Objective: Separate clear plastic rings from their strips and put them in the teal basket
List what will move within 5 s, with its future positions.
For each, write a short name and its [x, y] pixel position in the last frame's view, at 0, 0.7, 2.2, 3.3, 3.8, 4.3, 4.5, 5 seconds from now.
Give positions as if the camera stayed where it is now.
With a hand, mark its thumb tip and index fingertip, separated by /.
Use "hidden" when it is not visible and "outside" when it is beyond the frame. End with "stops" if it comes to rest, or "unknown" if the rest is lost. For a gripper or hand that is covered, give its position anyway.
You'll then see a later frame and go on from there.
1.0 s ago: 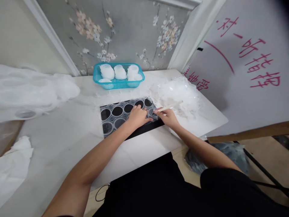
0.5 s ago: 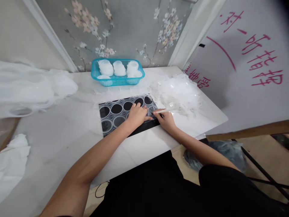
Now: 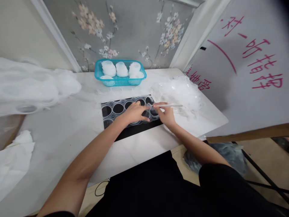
white stick tool: [168, 106] [155, 115] [149, 118] [138, 116] [138, 116] [138, 117] [135, 135] [129, 103]
left hand: [150, 121]/[149, 109] [143, 121]/[144, 110] [135, 133]/[136, 128] [127, 141]/[125, 132] [126, 140]/[126, 133] [127, 140]/[126, 133] [126, 139]/[126, 134] [130, 148]/[129, 137]
right hand: [157, 104]/[154, 106] [147, 118]/[145, 121] [137, 123]/[135, 124] [124, 125]/[122, 126] [124, 125]/[122, 127] [125, 127]/[122, 128] [126, 127]/[122, 128] [117, 108]/[116, 110]

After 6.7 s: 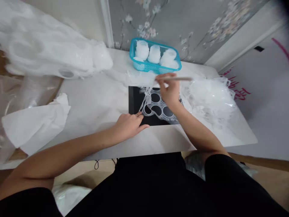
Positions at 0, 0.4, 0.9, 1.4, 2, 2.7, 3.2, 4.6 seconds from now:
white stick tool: [175, 79] [239, 80] [160, 95] [141, 94] [173, 63] [157, 99] [146, 112] [159, 108]
sheet of clear plastic rings: [158, 102] [156, 101] [157, 104] [155, 104] [152, 104] [155, 103] [157, 103] [155, 102]
left hand: [148, 125]/[142, 117] [142, 115]/[137, 111] [140, 120]/[129, 116] [142, 125]/[132, 111] [144, 122]/[131, 118] [145, 125]/[138, 111] [145, 125]/[138, 113] [149, 126]/[146, 108]
right hand: [159, 81]/[156, 82] [217, 84]/[216, 84] [146, 100]/[143, 102] [130, 101]/[130, 104] [151, 71]/[145, 73] [141, 102]/[140, 105] [143, 102]/[139, 101] [150, 104]/[147, 104]

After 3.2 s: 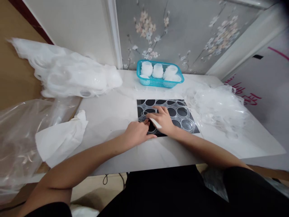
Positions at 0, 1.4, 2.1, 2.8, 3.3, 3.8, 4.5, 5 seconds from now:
white stick tool: [155, 123] [167, 118] [205, 109] [183, 106] [173, 111] [202, 112] [187, 110] [244, 91]
sheet of clear plastic rings: [165, 114] [163, 112] [164, 111] [162, 111] [160, 110] [163, 109] [161, 109] [164, 104]
left hand: [155, 136]/[148, 124] [159, 137]/[155, 119] [164, 132]/[158, 119] [173, 133]/[168, 118] [173, 135]/[167, 118] [187, 131]/[181, 117] [184, 128]/[179, 114] [186, 129]/[180, 117]
right hand: [152, 113]/[148, 112] [158, 115]/[155, 115] [195, 100]/[196, 100] [171, 110]/[168, 112] [175, 107]/[171, 107] [188, 110]/[183, 111] [182, 110]/[178, 111] [217, 86]/[209, 87]

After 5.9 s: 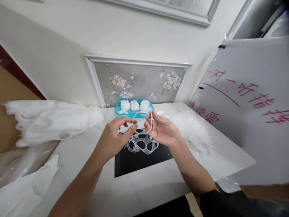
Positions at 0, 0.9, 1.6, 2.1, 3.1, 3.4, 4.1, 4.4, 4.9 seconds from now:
white stick tool: [158, 113] [174, 138] [166, 138] [159, 126] [159, 113] [154, 119] [130, 139] [130, 140] [132, 144]
left hand: [137, 126]/[136, 123] [130, 153]/[128, 151] [113, 155]/[105, 161] [117, 135]/[116, 136] [112, 125]/[112, 126] [116, 135]/[114, 133] [125, 167]/[119, 165] [125, 167]/[120, 164] [125, 166]/[120, 162]
right hand: [152, 113]/[151, 114] [166, 148]/[163, 149] [168, 155]/[168, 156] [156, 133]/[157, 133] [157, 116]/[157, 117] [144, 120]/[143, 121] [120, 151]/[120, 152] [120, 151]/[120, 152] [121, 153]/[119, 154]

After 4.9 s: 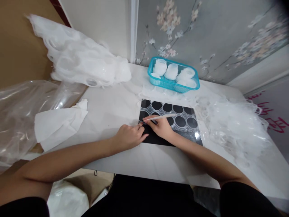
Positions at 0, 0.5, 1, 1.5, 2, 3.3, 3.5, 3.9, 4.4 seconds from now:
white stick tool: [160, 117] [211, 95] [176, 117] [164, 131] [203, 115] [194, 121] [208, 124] [188, 119] [185, 129]
left hand: [146, 134]/[141, 128] [146, 131]/[140, 128] [154, 139]/[151, 129] [156, 138]/[153, 126] [155, 133]/[151, 126] [169, 138]/[164, 131] [169, 138]/[163, 131] [168, 137]/[163, 130] [167, 136]/[163, 128]
right hand: [146, 121]/[143, 121] [185, 91]/[179, 91] [160, 120]/[156, 120] [161, 117]/[156, 116] [185, 111]/[181, 112] [179, 118]/[175, 117] [186, 115]/[182, 114] [171, 120]/[168, 120] [171, 124]/[165, 124]

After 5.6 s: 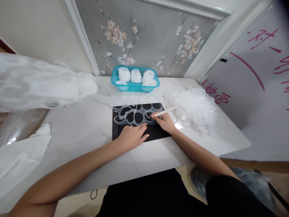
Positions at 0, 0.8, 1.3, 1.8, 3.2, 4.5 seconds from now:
white stick tool: [164, 112] [157, 123] [168, 116] [170, 116] [194, 97] hidden
sheet of clear plastic rings: [138, 112] [138, 112] [139, 111] [140, 112] [127, 109] hidden
bunch of clear plastic rings: hidden hidden hidden hidden [192, 103] [149, 122]
left hand: [147, 134]/[146, 128] [152, 134]/[148, 126] [161, 132]/[157, 126] [163, 132]/[158, 126] [145, 93]/[143, 93] [154, 117]/[143, 114]
right hand: [152, 116]/[151, 118] [156, 115]/[152, 113] [163, 116]/[161, 118] [163, 118]/[160, 119] [199, 92]/[198, 92] [143, 105]/[138, 108]

